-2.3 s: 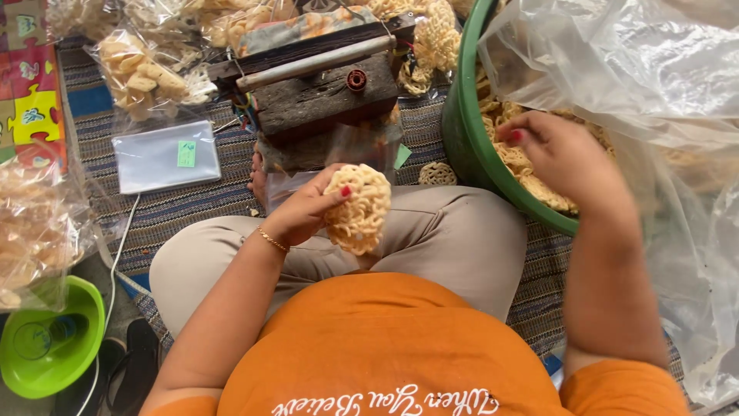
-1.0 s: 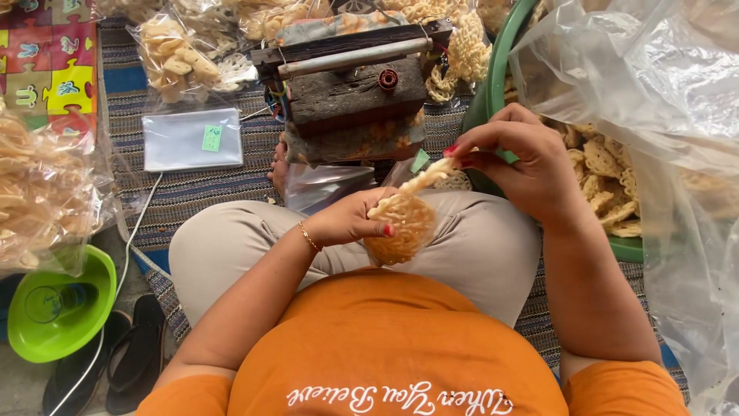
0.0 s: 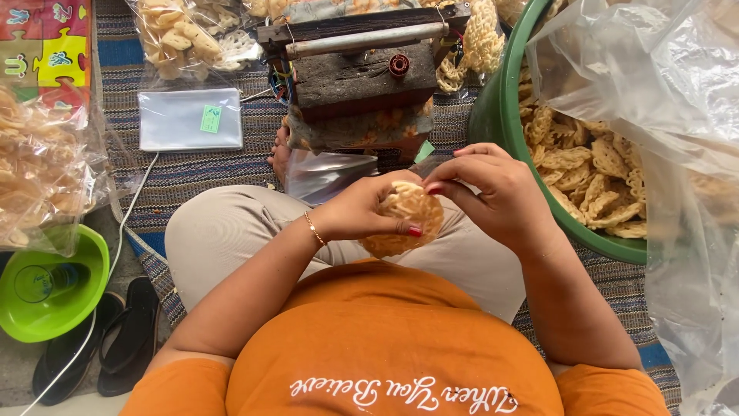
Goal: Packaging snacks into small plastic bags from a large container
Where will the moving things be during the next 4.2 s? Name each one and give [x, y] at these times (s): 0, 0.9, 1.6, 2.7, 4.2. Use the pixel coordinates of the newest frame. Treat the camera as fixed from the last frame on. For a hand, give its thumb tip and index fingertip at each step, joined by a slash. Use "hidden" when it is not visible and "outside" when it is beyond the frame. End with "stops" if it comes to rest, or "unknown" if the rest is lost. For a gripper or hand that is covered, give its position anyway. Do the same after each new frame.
small clear plastic bag with crackers: [404, 216] [419, 196] [431, 223] [389, 167] [380, 117]
left hand: [418, 231]/[429, 186] [373, 200]/[373, 174] [392, 210]/[389, 205] [358, 138]/[357, 138] [337, 67]/[334, 74]
right hand: [429, 185]/[435, 184] [461, 208]/[468, 204] [516, 219]/[526, 222] [432, 135]/[438, 142] [416, 55]/[416, 56]

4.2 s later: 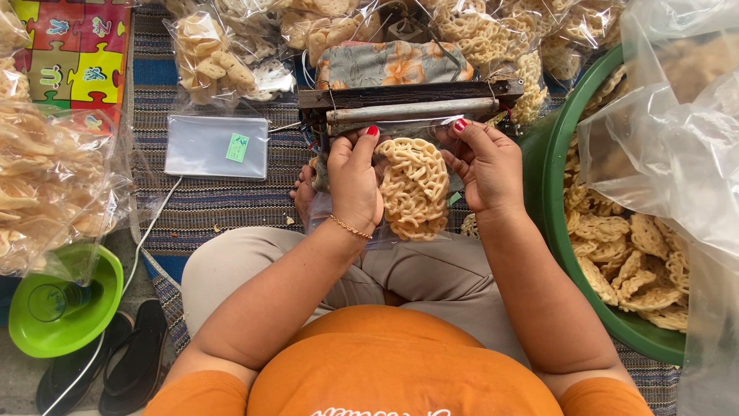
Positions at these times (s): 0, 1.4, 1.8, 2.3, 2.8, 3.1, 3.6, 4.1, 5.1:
small clear plastic bag with crackers: [412, 183] [383, 275] [463, 173] hidden hidden hidden hidden hidden hidden
small clear plastic bag: hidden hidden hidden [366, 217] [383, 231] [412, 292] [410, 293] [417, 296] [434, 324]
round golden lattice cracker: hidden hidden hidden hidden hidden hidden hidden [613, 282] [506, 323]
left hand: [373, 129]/[369, 135] [372, 300]/[369, 264] [345, 238]/[350, 214] [369, 232]/[374, 229] [377, 236]/[364, 241] [401, 281]/[404, 281] [389, 265]/[389, 265] [409, 298]/[398, 286] [425, 326]/[422, 308]
right hand: [458, 125]/[457, 124] [411, 313]/[421, 267] [535, 222]/[510, 182] [453, 241]/[471, 216] [428, 245]/[434, 222] [419, 281]/[422, 278] [617, 281]/[630, 281] [636, 296]/[685, 306] [526, 339]/[567, 337]

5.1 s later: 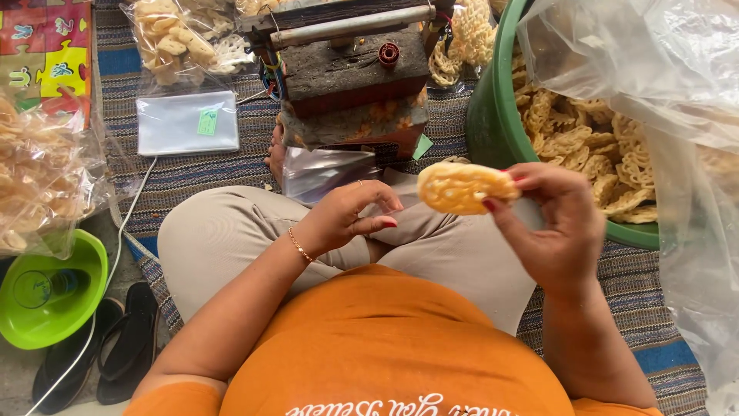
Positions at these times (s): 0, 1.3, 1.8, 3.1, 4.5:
small clear plastic bag: [406, 222] [412, 211] [386, 195] [392, 206] [386, 192]
round golden lattice cracker: [465, 188] [410, 219] [385, 197] [391, 223] [378, 220]
left hand: [398, 224]/[394, 210] [412, 229]/[421, 192] [381, 208]/[383, 183] [386, 225]/[402, 193] [375, 196]/[384, 181]
right hand: [486, 199]/[522, 184] [429, 203]/[432, 207] [526, 138]/[523, 119] [406, 211]/[414, 169] [585, 145]/[577, 126]

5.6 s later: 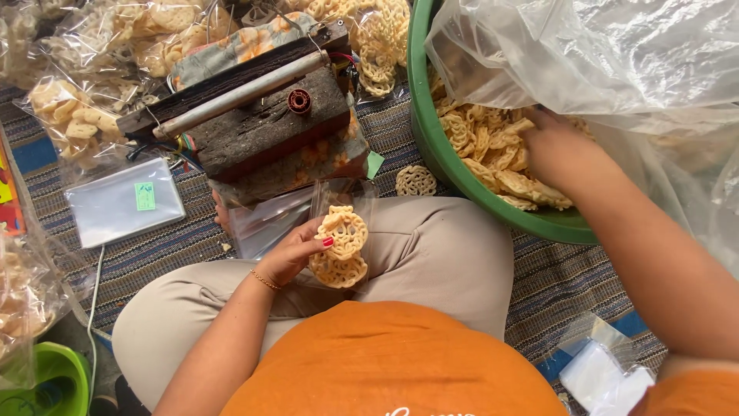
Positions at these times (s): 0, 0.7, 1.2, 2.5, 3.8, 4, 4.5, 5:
small clear plastic bag: [342, 235] [348, 235] [341, 255] [333, 351] [298, 253] [281, 229] [294, 184] [293, 167]
round golden lattice cracker: [338, 265] [347, 266] [339, 281] hidden hidden [284, 256] [308, 215] [306, 196]
small round lattice cracker: [342, 231] [351, 230] [346, 252] hidden hidden hidden hidden hidden
pale lattice cracker piece: hidden [508, 181] [333, 233] [330, 352] [296, 252] [278, 220] [286, 171] [288, 155]
left hand: [330, 241]/[340, 218] [336, 243]/[348, 218] [333, 248]/[350, 235] [282, 379]/[277, 375] [252, 256]/[258, 266] [234, 200]/[235, 198] [232, 152]/[232, 152] [229, 143]/[231, 141]
right hand: [532, 149]/[532, 138] [536, 194]/[540, 168] [345, 214]/[344, 202] [403, 338]/[416, 327] [333, 241]/[337, 233] [303, 191]/[310, 187] [316, 118]/[316, 118] [313, 100]/[317, 102]

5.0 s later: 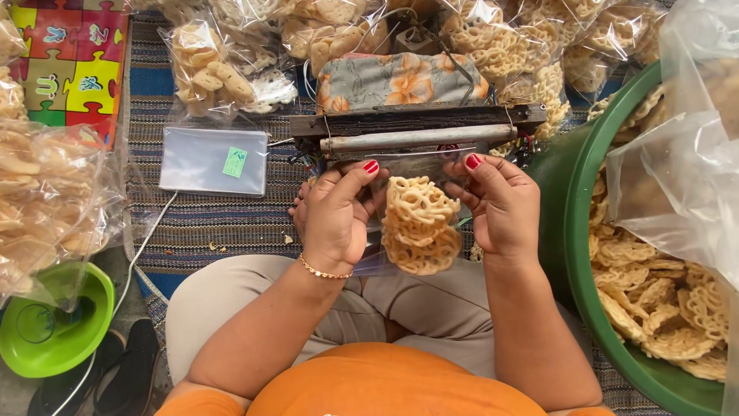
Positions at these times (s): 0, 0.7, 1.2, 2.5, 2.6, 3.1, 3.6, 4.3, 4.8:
small clear plastic bag: [420, 214] [422, 215] [411, 221] [388, 372] [392, 366] hidden hidden hidden hidden
small clear plastic bag: hidden hidden hidden hidden hidden [368, 239] [381, 264] [424, 344] [414, 320]
left hand: [370, 167]/[370, 164] [374, 165]/[372, 164] [374, 182]/[370, 183] [384, 384]/[382, 328] [386, 368]/[385, 320] [370, 267]/[371, 257] [382, 297]/[357, 254] [408, 341]/[394, 339] [396, 294]/[388, 295]
right hand: [471, 159]/[470, 160] [473, 156]/[471, 158] [475, 177]/[472, 178] [406, 400]/[408, 346] [404, 402]/[403, 356] [503, 301]/[523, 289] [432, 284]/[445, 254] [588, 367]/[568, 347] [657, 288]/[641, 247]

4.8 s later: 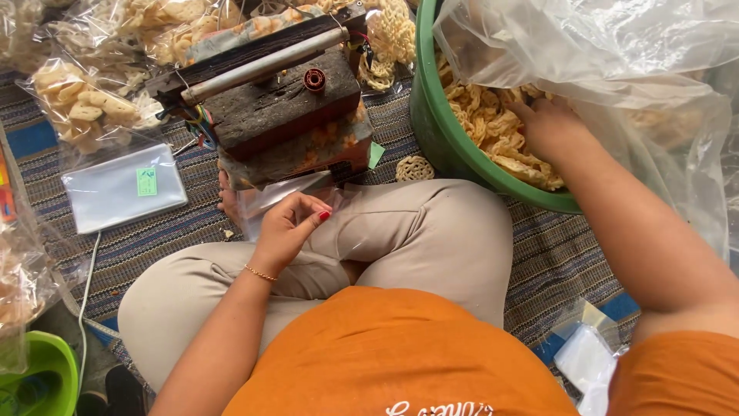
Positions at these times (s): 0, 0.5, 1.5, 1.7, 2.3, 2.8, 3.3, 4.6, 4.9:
small clear plastic bag: [350, 228] [356, 228] [391, 247] [397, 243] [343, 211] [349, 205] [357, 219] [350, 229] [339, 214]
round lattice cracker: hidden [532, 125] [419, 229] [400, 243] [342, 214] [349, 207] [359, 224] [351, 243] [340, 239]
broken lattice cracker: hidden hidden hidden hidden hidden [499, 120] [463, 159] [345, 225] [337, 207]
left hand: [326, 213]/[319, 215] [336, 224]/[325, 217] [375, 247]/[369, 230] [379, 249]/[373, 230] [345, 233]/[344, 209] [346, 230]/[351, 198] [351, 241]/[361, 215] [356, 257]/[358, 206] [340, 233]/[329, 185]
right hand: [530, 127]/[509, 102] [549, 144]/[543, 134] [459, 245]/[467, 216] [431, 262]/[421, 236] [504, 130]/[494, 120] [524, 107]/[504, 117] [489, 171]/[518, 127] [377, 214]/[366, 203] [509, 143]/[499, 139]

